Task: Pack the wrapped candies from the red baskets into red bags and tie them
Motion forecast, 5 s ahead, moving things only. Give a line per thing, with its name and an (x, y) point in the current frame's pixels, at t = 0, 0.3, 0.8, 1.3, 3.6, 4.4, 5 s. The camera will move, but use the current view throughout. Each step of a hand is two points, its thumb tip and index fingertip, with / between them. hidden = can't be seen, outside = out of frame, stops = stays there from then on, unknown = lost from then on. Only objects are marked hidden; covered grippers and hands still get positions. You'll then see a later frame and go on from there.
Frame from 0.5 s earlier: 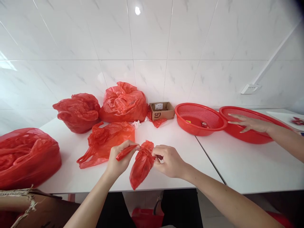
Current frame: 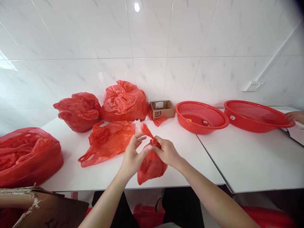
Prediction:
knotted red plastic bag of candies: (152, 166) (158, 158) (158, 161) (157, 162) hidden hidden hidden
red plastic bag with handles: (99, 135) (99, 135) (99, 135) (99, 135) (99, 135) (103, 139) (122, 152)
left hand: (152, 148)/(148, 138) (158, 161)/(156, 150) (146, 154)/(150, 160) (154, 170)/(148, 149) unknown
right hand: (149, 145)/(154, 148) (155, 136)/(159, 141) (158, 139)/(160, 144) (150, 160)/(152, 159) (159, 167)/(163, 169) (141, 154)/(141, 154) (155, 143)/(155, 143)

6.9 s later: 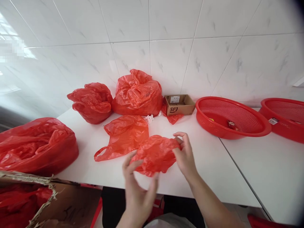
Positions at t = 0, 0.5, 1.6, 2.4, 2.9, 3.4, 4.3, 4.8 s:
red plastic bag with handles: (155, 155) (151, 169) (158, 180) (164, 162) (164, 163) (169, 165) (177, 177) (171, 172)
red plastic basket: (231, 118) (231, 118) (231, 118) (231, 118) (231, 118) (232, 118) (224, 138) (224, 137)
yellow and dark red wrapped candies: hidden hidden hidden hidden hidden hidden (198, 133) (189, 143)
left hand: (151, 169)/(139, 159) (125, 154)/(125, 151) (142, 162)/(141, 160) (142, 172)/(148, 155) (138, 171)/(145, 154) (144, 166)/(147, 155) (152, 171)/(152, 160) (147, 170)/(144, 157)
right hand: (170, 146)/(174, 138) (179, 152)/(174, 158) (177, 160)/(173, 157) (184, 162)/(178, 147) (195, 167)/(178, 150) (212, 134)/(211, 125) (206, 137)/(191, 125) unknown

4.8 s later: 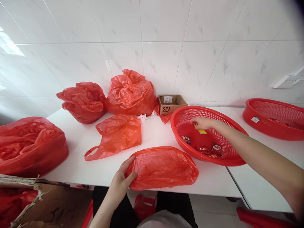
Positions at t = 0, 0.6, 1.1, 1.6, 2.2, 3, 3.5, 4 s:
red plastic bag with handles: (162, 168) (155, 168) (159, 166) stops
yellow and dark red wrapped candies: (179, 140) (161, 158) (165, 156) stops
red wrapped candies: (210, 149) (210, 149) (210, 149) (211, 145) (193, 126) (151, 168) stops
dark brown wrapped candies: (186, 139) (186, 139) (186, 139) (186, 139) (186, 139) (187, 137) (190, 133) (196, 145)
left hand: (137, 166)/(135, 155) (141, 167)/(136, 152) (139, 164)/(134, 150) (137, 168)/(133, 154) (139, 170)/(136, 157) stops

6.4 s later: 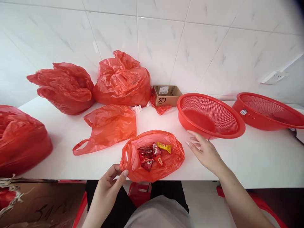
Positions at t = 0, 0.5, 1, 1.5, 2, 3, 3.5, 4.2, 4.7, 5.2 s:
red plastic bag with handles: (153, 156) (154, 151) (162, 141) (161, 139) (173, 133) (161, 149) (157, 143) (159, 149) (160, 137) (158, 152)
left hand: (128, 169)/(127, 174) (114, 153)/(113, 157) (135, 118)/(139, 112) (125, 121)/(129, 108) (135, 96)/(137, 86) (174, 122)/(170, 115) (159, 106)/(161, 115) (149, 121)/(156, 119) (147, 134)/(153, 133) (151, 144)/(155, 141)
right hand: (186, 143)/(185, 133) (184, 129)/(183, 130) (188, 121)/(183, 115) (183, 92)/(178, 94) (199, 82)/(198, 83) (161, 108)/(158, 106) (167, 117)/(168, 116) (165, 113)/(164, 122) (172, 107)/(170, 114) (167, 128)/(164, 131)

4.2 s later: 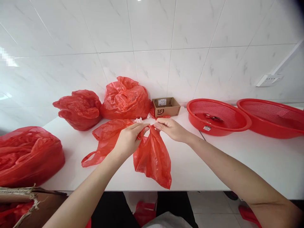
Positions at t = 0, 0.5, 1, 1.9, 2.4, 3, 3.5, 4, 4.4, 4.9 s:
red plastic bag with handles: (153, 155) (156, 145) (158, 161) (159, 166) (159, 165) (154, 158) (149, 155) (155, 159) (154, 162) (149, 157)
left hand: (144, 131)/(150, 129) (143, 142)/(150, 142) (150, 153)/(154, 150) (151, 159)/(156, 153) (152, 155)/(156, 153) (139, 143)/(143, 148) (145, 137)/(146, 143) (153, 141)/(152, 151) (150, 141)/(152, 150) (147, 141)/(144, 146)
right hand: (155, 123)/(156, 131) (165, 118)/(165, 124) (165, 137)/(162, 140) (162, 148)/(161, 152) (162, 145)/(163, 151) (164, 129)/(165, 137) (148, 151)/(153, 135) (157, 131)/(155, 138) (154, 131)/(150, 135) (156, 138)/(158, 142)

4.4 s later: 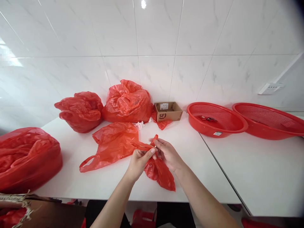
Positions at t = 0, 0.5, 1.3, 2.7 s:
red plastic bag with handles: (158, 170) (153, 165) (150, 179) (157, 173)
left hand: (154, 148)/(156, 157) (151, 147)/(147, 152) (151, 157)/(151, 150) (154, 150)/(153, 153)
right hand: (158, 136)/(154, 140) (161, 144)/(162, 149) (152, 162)/(155, 161) (170, 165)/(174, 170)

